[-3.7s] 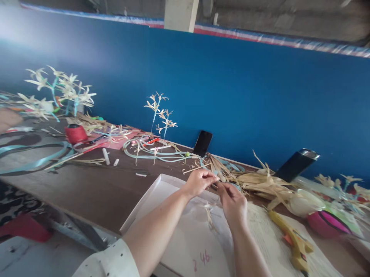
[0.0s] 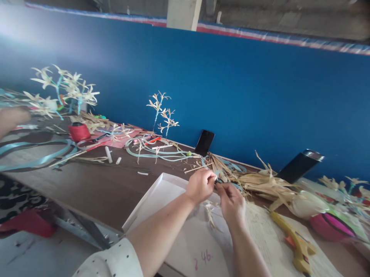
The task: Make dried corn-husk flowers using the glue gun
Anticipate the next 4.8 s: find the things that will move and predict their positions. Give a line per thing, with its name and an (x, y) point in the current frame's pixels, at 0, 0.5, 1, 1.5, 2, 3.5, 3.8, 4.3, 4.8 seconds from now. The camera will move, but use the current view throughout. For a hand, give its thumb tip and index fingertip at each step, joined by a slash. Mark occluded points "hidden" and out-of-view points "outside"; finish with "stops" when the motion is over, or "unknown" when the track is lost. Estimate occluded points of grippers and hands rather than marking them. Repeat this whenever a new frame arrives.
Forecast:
left hand: (215, 177)/(216, 181) (207, 170)/(212, 169) (211, 172)/(215, 165) (205, 173)/(208, 177) (214, 171)/(214, 178) (216, 172)/(216, 175) (218, 175)/(219, 176) (222, 182)/(219, 182) (219, 184)/(221, 180)

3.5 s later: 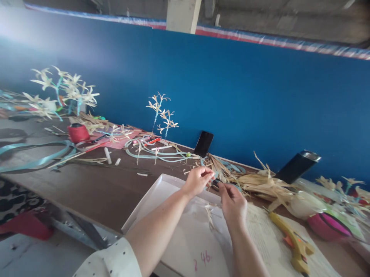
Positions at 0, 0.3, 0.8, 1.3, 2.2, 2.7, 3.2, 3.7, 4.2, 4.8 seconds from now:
left hand: (215, 173)/(215, 176) (217, 176)/(218, 177) (221, 182)/(218, 182) (218, 185)/(220, 180) (219, 179)/(219, 179) stops

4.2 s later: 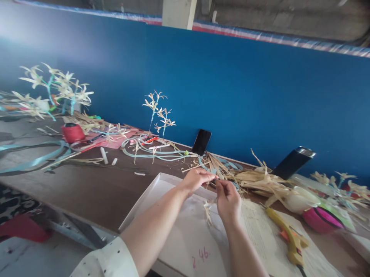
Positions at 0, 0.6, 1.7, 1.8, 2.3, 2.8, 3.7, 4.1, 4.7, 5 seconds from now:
small corn-husk piece: (216, 178) (218, 179) (219, 178) (219, 178) (217, 176) (217, 181) (231, 180) (227, 179) (231, 179) (231, 179)
left hand: (215, 176)/(218, 177) (216, 177)/(218, 178) (217, 176)/(219, 176) (217, 176)/(218, 176) (215, 178)/(215, 179) (215, 183)/(218, 184) (211, 171)/(212, 174) (213, 171)/(214, 172) (204, 169)/(204, 170) (205, 169)/(206, 171)
right hand: (219, 182)/(216, 183) (219, 183)/(217, 183) (221, 181)/(219, 182) (220, 181)/(218, 181) (219, 180)/(219, 175) (219, 180)/(219, 183) (234, 180)/(231, 183) (227, 179)/(224, 183) (232, 179)/(229, 183) (231, 179)/(229, 183)

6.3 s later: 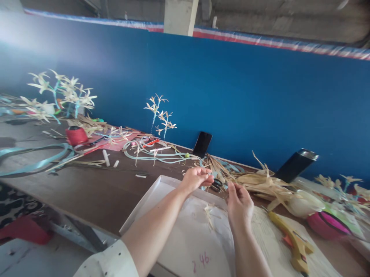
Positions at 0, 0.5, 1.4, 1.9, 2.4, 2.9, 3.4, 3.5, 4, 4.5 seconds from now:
small corn-husk piece: (230, 182) (229, 181) (225, 186) (222, 184) (223, 183) (223, 185) (221, 184) (221, 184) (223, 186) (220, 184)
left hand: (211, 175)/(211, 172) (206, 175)/(209, 173) (224, 188)/(221, 192) (219, 182)/(217, 185) (218, 180)/(216, 182) (220, 183)/(217, 186) (219, 181)/(216, 184) (219, 182)/(217, 185) (222, 185)/(220, 188) (220, 183)/(218, 186)
right hand: (230, 181)/(229, 185) (230, 181)/(229, 186) (229, 181)/(228, 181) (232, 182)/(228, 179) (229, 182)/(227, 180) (229, 182)/(229, 186) (227, 182)/(226, 182) (225, 182)/(226, 185) (228, 184)/(230, 188) (240, 184)/(240, 188)

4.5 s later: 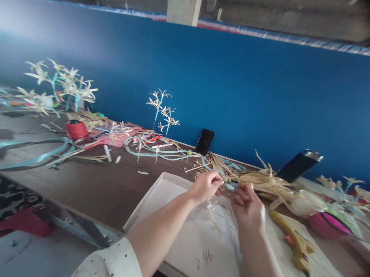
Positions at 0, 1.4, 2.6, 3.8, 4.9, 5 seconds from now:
right hand: (245, 183)/(244, 187) (233, 181)/(231, 187) (235, 181)/(233, 179) (234, 181)/(231, 178) (229, 183)/(227, 178) (229, 183)/(227, 179)

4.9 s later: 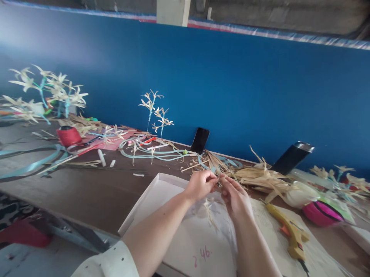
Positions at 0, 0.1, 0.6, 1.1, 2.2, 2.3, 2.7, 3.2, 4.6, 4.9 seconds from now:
left hand: (219, 179)/(218, 183) (218, 178)/(218, 181) (216, 177)/(219, 175) (215, 178)/(216, 180) (216, 180)/(216, 180) (217, 181)/(216, 181) (218, 180)/(217, 181) (217, 181)/(216, 182) (218, 179)/(214, 180) (217, 175)/(214, 177)
right hand: (223, 179)/(221, 175) (223, 179)/(221, 176) (217, 180)/(214, 180) (215, 181)/(213, 181) (221, 178)/(219, 179) (220, 179)/(219, 179) (220, 179)/(219, 179) (220, 179)/(218, 179) (220, 179)/(218, 178) (224, 179)/(221, 180)

